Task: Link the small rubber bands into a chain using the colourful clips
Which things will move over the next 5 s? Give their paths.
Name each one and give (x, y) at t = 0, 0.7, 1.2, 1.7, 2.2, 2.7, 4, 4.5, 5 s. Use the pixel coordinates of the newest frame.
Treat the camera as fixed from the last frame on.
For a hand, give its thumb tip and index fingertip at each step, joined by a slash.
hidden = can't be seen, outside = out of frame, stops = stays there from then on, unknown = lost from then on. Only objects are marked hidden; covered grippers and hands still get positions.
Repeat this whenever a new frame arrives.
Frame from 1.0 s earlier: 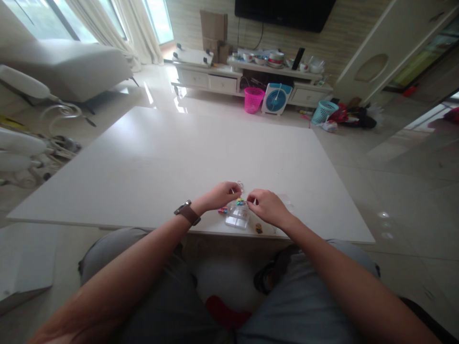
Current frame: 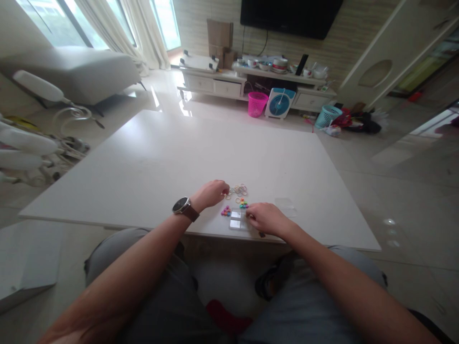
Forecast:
yellow rubber band: hidden hidden (224, 192) (220, 194) (232, 195) (244, 202) (247, 213) stops
left hand: (223, 194)/(227, 196) (223, 193)/(228, 195) (219, 193)/(223, 195) (218, 195)/(217, 196) (231, 194)/(230, 196) (246, 202)/(247, 200) (234, 199)/(240, 198) stops
right hand: (252, 218)/(250, 220) (251, 220)/(251, 222) (251, 220)/(250, 222) (252, 220)/(251, 222) (250, 215)/(250, 216) (246, 203)/(247, 207) (247, 213)/(251, 216) stops

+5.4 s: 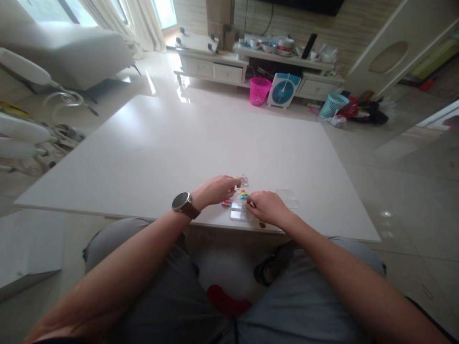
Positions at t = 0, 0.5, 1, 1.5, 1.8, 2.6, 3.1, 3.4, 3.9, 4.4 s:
yellow rubber band: hidden hidden hidden hidden (234, 183) (235, 182) (240, 189) (244, 193) (247, 196) (249, 203)
left hand: (233, 190)/(240, 190) (224, 184)/(229, 185) (232, 186)/(241, 184) (232, 183)/(235, 185) (230, 186)/(234, 186) (233, 185)/(235, 187) (240, 189)/(240, 190) (245, 193)/(244, 194) (243, 196)/(245, 198) (237, 192)/(241, 194)
right hand: (250, 204)/(252, 208) (250, 206)/(252, 209) (249, 206)/(252, 211) (250, 207)/(252, 211) (250, 207)/(251, 211) (250, 208)/(252, 212) (248, 199)/(250, 202) (242, 194)/(245, 197) (247, 196)/(249, 200) (253, 204)/(253, 207)

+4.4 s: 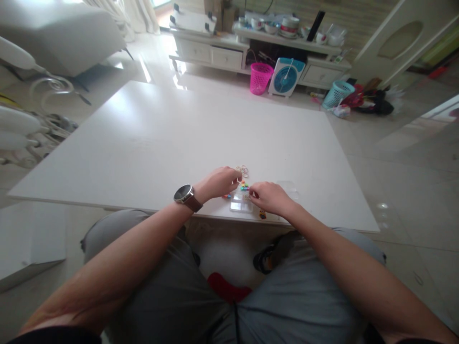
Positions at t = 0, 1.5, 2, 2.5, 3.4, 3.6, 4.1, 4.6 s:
left hand: (237, 183)/(241, 185) (231, 179)/(235, 179) (235, 175)/(246, 174) (228, 170)/(236, 165) (232, 173)/(232, 175) (230, 166)/(230, 168) (224, 176)/(227, 177) (220, 179)/(227, 178)

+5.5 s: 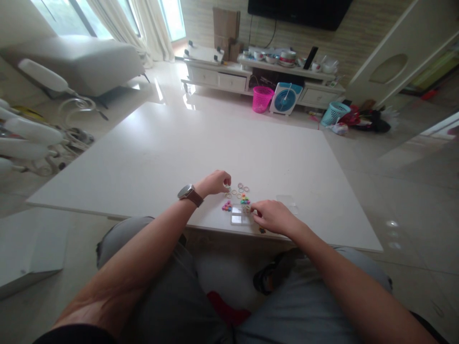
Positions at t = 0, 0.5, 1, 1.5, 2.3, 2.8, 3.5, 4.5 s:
dark rubber band: hidden hidden (229, 187) (229, 190) (236, 200) (241, 216) (236, 219) (236, 219)
left hand: (227, 190)/(229, 187) (225, 188)/(229, 188) (225, 187)/(227, 189) (224, 194)/(227, 195) (231, 203)/(232, 204) (236, 216)/(238, 220) (229, 202)/(229, 205) (226, 193)/(229, 195)
right hand: (257, 215)/(254, 216) (257, 216)/(254, 217) (257, 216)/(254, 216) (257, 216)/(254, 216) (257, 212)/(256, 213) (255, 212)/(255, 214) (241, 196)/(237, 191) (243, 195)/(240, 189)

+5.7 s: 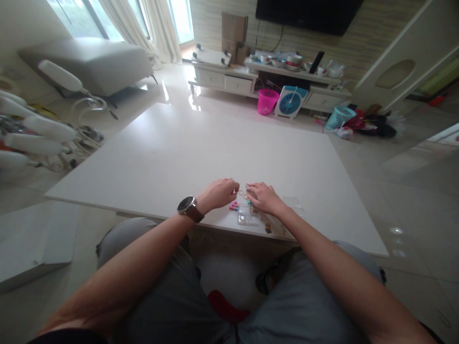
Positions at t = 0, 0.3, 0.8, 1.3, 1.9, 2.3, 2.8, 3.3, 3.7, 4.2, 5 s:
dark rubber band: hidden hidden hidden hidden hidden (249, 190) (246, 189) (247, 189) (248, 189) (243, 211) (241, 218)
left hand: (233, 193)/(237, 195) (234, 194)/(237, 195) (232, 191)/(235, 193) (233, 192)/(236, 193) (233, 192)/(236, 193) (233, 192)/(236, 193) (247, 191)/(247, 190) (249, 189)/(246, 192) (252, 191)/(247, 193) (241, 184)/(240, 187) (236, 190)/(241, 191)
right hand: (248, 196)/(246, 191) (247, 195)/(245, 191) (249, 190)/(246, 189) (248, 196)/(246, 193) (248, 197)/(246, 196) (248, 195)/(246, 195) (248, 190)/(246, 190) (247, 192)/(248, 190) (248, 191)/(248, 190) (248, 212)/(245, 214) (248, 219)/(247, 222)

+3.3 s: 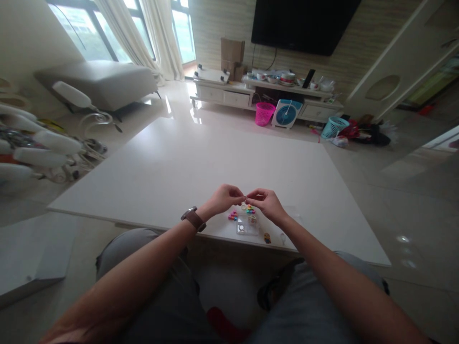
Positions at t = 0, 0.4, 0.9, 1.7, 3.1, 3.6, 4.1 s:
dark rubber band: (246, 199) (246, 199) (242, 221) (240, 227) stops
left hand: (247, 199)/(244, 201) (250, 201)/(245, 202) (239, 193)/(239, 197) (235, 200)/(239, 200) (230, 189)/(229, 192) (224, 195)/(228, 195) (232, 199)/(235, 199)
right hand: (245, 201)/(247, 199) (246, 201)/(247, 200) (247, 221)/(244, 224) (247, 228)/(246, 232) (249, 229)/(250, 232) (260, 205)/(254, 205) (258, 206)/(254, 207)

